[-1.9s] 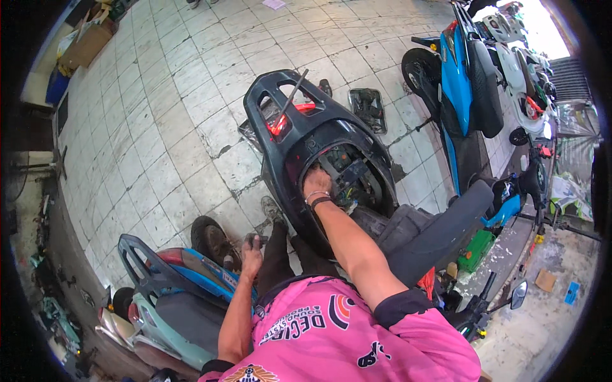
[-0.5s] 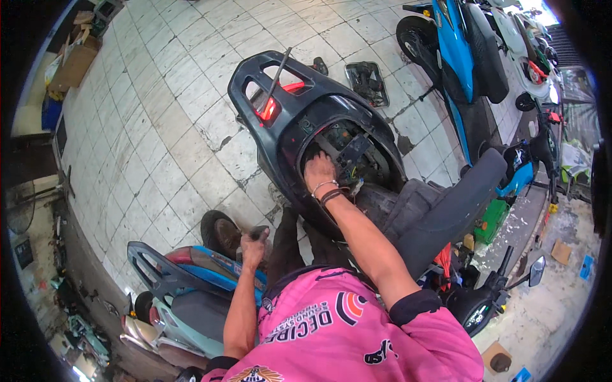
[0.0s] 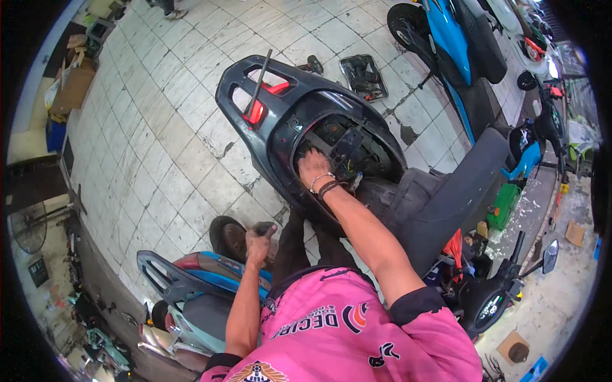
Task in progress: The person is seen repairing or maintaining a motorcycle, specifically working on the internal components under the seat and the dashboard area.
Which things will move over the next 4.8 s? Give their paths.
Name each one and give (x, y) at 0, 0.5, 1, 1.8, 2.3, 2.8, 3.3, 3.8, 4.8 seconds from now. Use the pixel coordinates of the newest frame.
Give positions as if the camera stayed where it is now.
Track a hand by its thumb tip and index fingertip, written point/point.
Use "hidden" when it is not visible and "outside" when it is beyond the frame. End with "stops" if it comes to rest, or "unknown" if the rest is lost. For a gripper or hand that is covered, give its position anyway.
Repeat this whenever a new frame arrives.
small black part: (263, 228) (262, 245) (266, 244) (255, 219) (224, 201) (226, 178) (273, 217) (271, 206) (314, 237)
left hand: (275, 225)/(273, 225) (274, 240)/(273, 241) (277, 239)/(276, 239) (268, 222)/(265, 221) (233, 204)/(232, 202) (233, 184)/(232, 183) (273, 226)/(272, 224) (270, 215)/(271, 214) (323, 228)/(321, 232)
right hand: (302, 160)/(304, 157) (298, 150)/(298, 152) (296, 153)/(297, 155) (290, 151)/(289, 151) (291, 149)/(291, 148) (343, 234)/(348, 234) (349, 216)/(349, 216) (346, 217)/(346, 216) (323, 245)/(328, 237)

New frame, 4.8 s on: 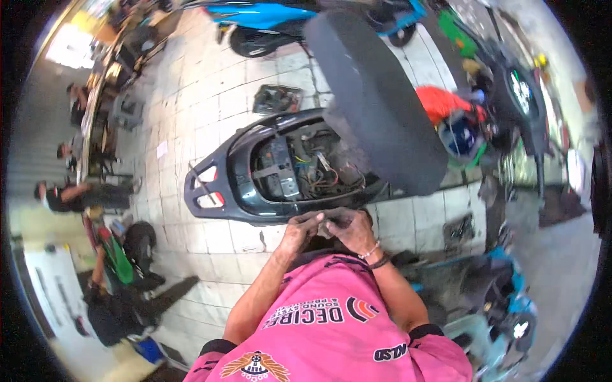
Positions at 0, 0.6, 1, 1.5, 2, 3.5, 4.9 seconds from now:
small black part: (318, 224) (290, 235) (274, 241) (272, 244) (275, 252) (276, 261) (350, 261)
left hand: (319, 213)/(323, 217) (253, 226)/(261, 228) (263, 232)/(271, 233) (266, 234)/(272, 238) (270, 244)/(276, 246) (272, 252)/(279, 251) (346, 250)/(352, 251)
right hand: (326, 222)/(325, 214) (266, 180)/(265, 176) (273, 158)/(274, 154) (276, 157)/(278, 153) (272, 153)/(273, 146) (277, 152)/(280, 148) (205, 177)/(209, 169)

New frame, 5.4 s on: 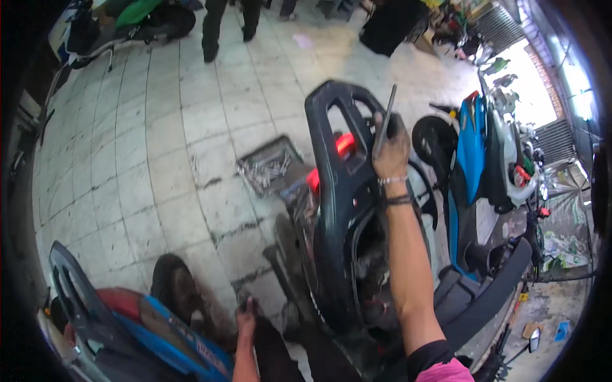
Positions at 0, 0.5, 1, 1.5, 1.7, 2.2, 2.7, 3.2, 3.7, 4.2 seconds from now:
metal T-handle socket wrench: (385, 120) (388, 109) (399, 81) (511, 193) (434, 237) (421, 170) (427, 145) (427, 160) (425, 160) (421, 158)
small black part: (245, 301) (251, 293) (257, 285) (269, 278) (262, 270) (279, 237) hidden hidden hidden hidden
left hand: (250, 299)/(253, 301) (236, 313)/(243, 311) (258, 286)/(259, 280) (277, 274)/(278, 268) (271, 268)/(272, 260) (284, 235)/(288, 233) (249, 233)/(247, 236) (268, 228)/(277, 227) (303, 234)/(309, 229) (318, 251)/(321, 248)
right hand: (373, 121)/(380, 111) (382, 109)/(382, 109) (379, 78)/(392, 68) (490, 164)/(516, 159) (537, 238)/(541, 214) (445, 160)/(414, 149) (443, 145)/(427, 125) (441, 146)/(426, 122) (438, 146)/(419, 127) (435, 138)/(420, 121)

